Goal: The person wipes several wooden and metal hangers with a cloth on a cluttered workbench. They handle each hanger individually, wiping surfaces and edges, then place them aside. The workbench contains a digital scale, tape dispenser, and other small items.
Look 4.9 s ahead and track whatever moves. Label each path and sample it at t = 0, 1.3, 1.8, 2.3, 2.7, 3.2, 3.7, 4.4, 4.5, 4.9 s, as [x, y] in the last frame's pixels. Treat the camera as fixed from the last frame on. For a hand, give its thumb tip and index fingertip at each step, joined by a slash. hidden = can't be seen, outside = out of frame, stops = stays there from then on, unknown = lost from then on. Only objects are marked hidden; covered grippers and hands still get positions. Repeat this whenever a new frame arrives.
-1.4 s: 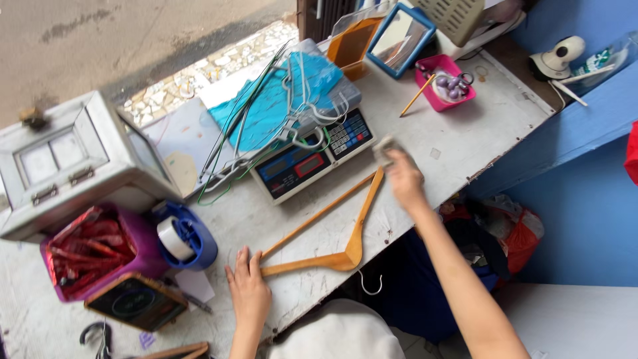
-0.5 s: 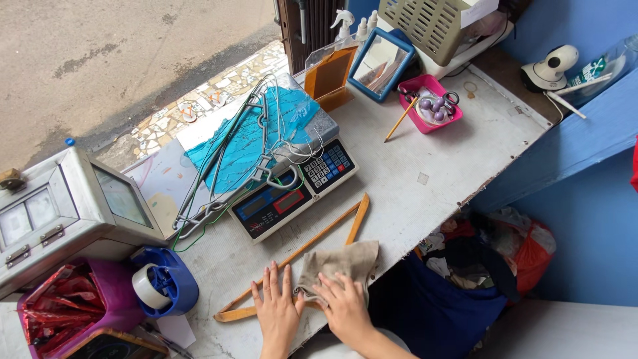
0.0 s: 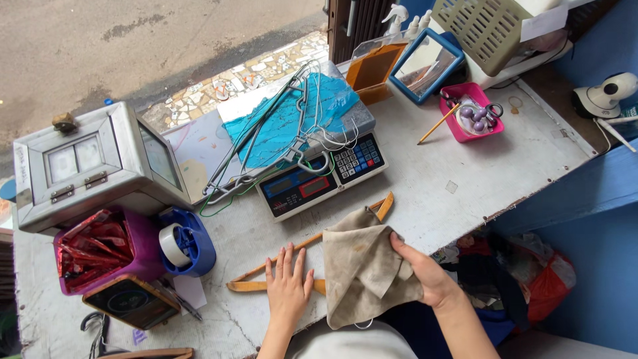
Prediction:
light wooden hanger: [317, 264] [337, 283] [341, 286] [328, 291] [324, 265] [330, 288] [332, 290] [253, 299] [217, 325] outside
beige wiping cloth: [364, 269] [356, 237] [366, 236] [348, 282] [343, 286] [275, 293] [256, 333] outside outside outside
left hand: [310, 271]/[301, 249] [308, 273]/[299, 253] [308, 274]/[302, 253] [308, 272]/[299, 255] [333, 274]/[314, 267] [257, 297]/[246, 282] [252, 323]/[237, 314] outside outside outside
right hand: [395, 236]/[375, 237] [361, 244]/[356, 233] [374, 251]/[370, 239] [359, 275]/[344, 263] [349, 264]/[331, 271] [344, 285]/[329, 281] [354, 289]/[330, 283] [289, 301]/[271, 282] [251, 326]/[234, 311] outside

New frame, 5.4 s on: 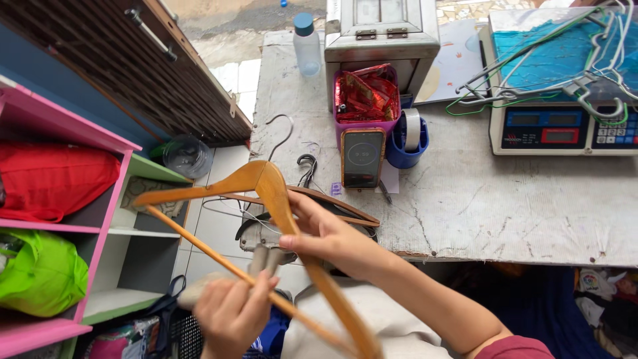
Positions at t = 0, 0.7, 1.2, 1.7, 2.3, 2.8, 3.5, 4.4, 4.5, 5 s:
light wooden hanger: [261, 182] [304, 171] stops
beige wiping cloth: [244, 277] [272, 261] [296, 268] [456, 220] [570, 235] [529, 221] [538, 215] [542, 219] [535, 222] [546, 206]
left hand: [273, 280]/[266, 275] [321, 239]/[317, 227] [291, 268]/[286, 243] [436, 222]/[448, 192] [560, 241]/[520, 193] [428, 197]/[431, 198] [489, 208]/[478, 210] [496, 224]/[495, 222] [486, 238]/[477, 227] [497, 178]/[487, 170]
right hand: [285, 241]/[275, 197] [331, 194]/[328, 176] [322, 237]/[308, 219] [471, 235]/[462, 209] [601, 222]/[594, 200] [583, 208]/[566, 195] [592, 202]/[613, 176] [611, 236]/[594, 221] [608, 246]/[593, 232] [596, 191]/[605, 180]

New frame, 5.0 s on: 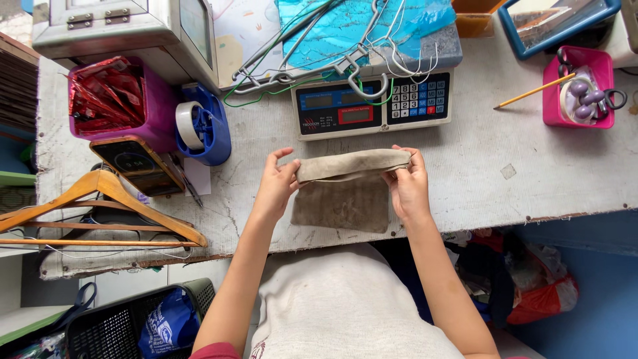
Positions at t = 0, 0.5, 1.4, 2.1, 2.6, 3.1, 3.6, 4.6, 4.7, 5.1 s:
beige wiping cloth: [347, 184] [335, 155] [314, 192] [318, 189] [325, 184] [347, 177] [347, 184] [353, 185] stops
thin wire hanger: hidden hidden hidden hidden hidden hidden hidden [324, 8] outside outside
left hand: [296, 162]/[294, 153] [269, 176]/[267, 138] [272, 198]/[269, 189] [285, 188]/[272, 177] [295, 184]/[282, 158] [361, 204]/[365, 177] [340, 194]/[353, 170] [373, 7]/outside outside outside
right hand: [392, 163]/[397, 152] [392, 181]/[391, 157] [354, 175]/[358, 166] [350, 192]/[361, 160] [362, 209]/[370, 186] [372, 223]/[381, 204] [322, 227]/[351, 196] [328, 222]/[347, 193] stops

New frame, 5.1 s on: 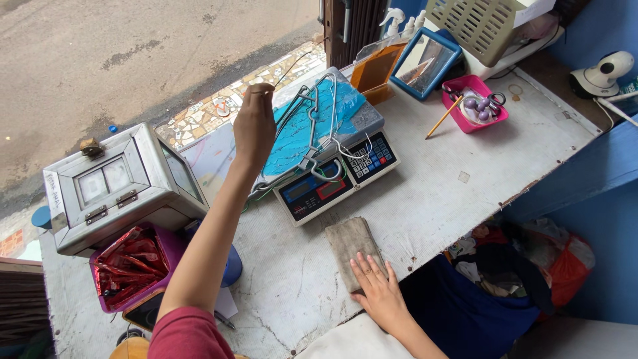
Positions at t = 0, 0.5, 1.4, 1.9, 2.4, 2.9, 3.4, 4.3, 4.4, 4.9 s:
beige wiping cloth: [356, 251] [364, 240] [363, 251] [314, 240] [315, 246] [297, 265] [346, 244] [360, 233] [356, 249] [324, 281]
thin wire hanger: [265, 112] [318, 259] [327, 279] [308, 296] [311, 289] [314, 292] [299, 304] [307, 307] [306, 304] [313, 303]
left hand: [271, 89]/[271, 87] [281, 231]/[294, 236] [305, 256]/[296, 256] [284, 278]/[259, 267] [282, 277]/[271, 262] [285, 281]/[271, 262] [284, 285]/[271, 266] [284, 283]/[272, 265] [284, 281]/[273, 264] [286, 278]/[285, 261]
right hand: [351, 295]/[352, 257] [374, 245]/[376, 240] [357, 272]/[360, 254] [320, 258]/[313, 241] [328, 264]/[313, 256] [312, 283]/[295, 267] [351, 259]/[343, 240] [359, 244]/[358, 231] [354, 259]/[349, 244] [330, 286]/[320, 282]

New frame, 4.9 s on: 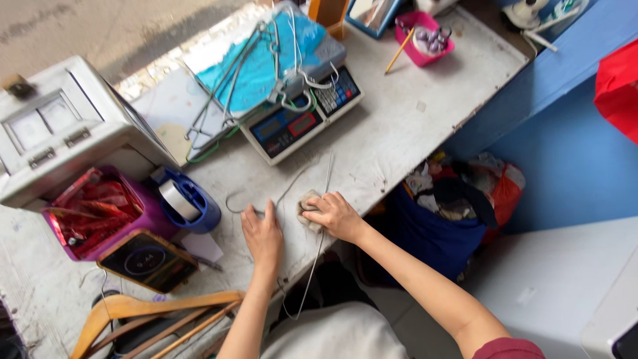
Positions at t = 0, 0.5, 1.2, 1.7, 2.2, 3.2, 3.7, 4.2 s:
beige wiping cloth: [310, 210] [315, 160] [322, 146] [302, 210] [316, 170] [308, 233] [312, 151] [301, 241]
thin wire hanger: [301, 234] [302, 226] [300, 210] [298, 199] [297, 211] [294, 211] [293, 226] [295, 216]
right hand: [316, 215]/[306, 212] [315, 172]/[307, 161] [324, 152]/[317, 146] [311, 223]/[298, 218] [321, 182]/[318, 165] [311, 241]/[306, 220] [316, 161]/[315, 148] [302, 252]/[298, 235]

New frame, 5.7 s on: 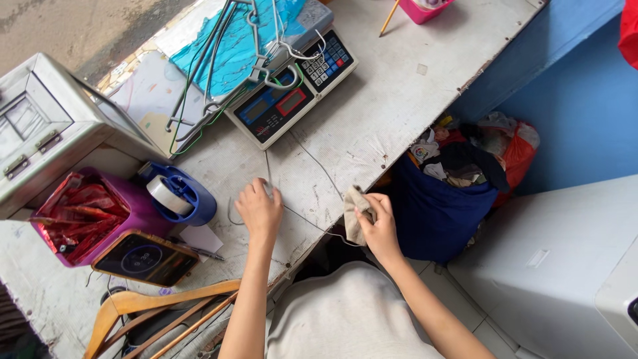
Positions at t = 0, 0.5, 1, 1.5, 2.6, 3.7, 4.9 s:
beige wiping cloth: [357, 213] [363, 191] [361, 149] [336, 178] [273, 151] [381, 125] [334, 184]
thin wire hanger: [301, 189] [309, 194] [318, 171] [311, 162] [321, 169] [322, 165] [311, 182]
left hand: [274, 189]/[264, 183] [312, 218]/[316, 218] [336, 202]/[331, 199] [340, 180]/[307, 171] [286, 154]/[262, 144] [362, 164]/[353, 149] [306, 225]/[303, 206]
right hand: [356, 209]/[360, 198] [364, 192]/[366, 177] [365, 166]/[356, 148] [345, 169]/[336, 168] [381, 148]/[379, 137] [392, 121]/[394, 104] [339, 213]/[316, 212]

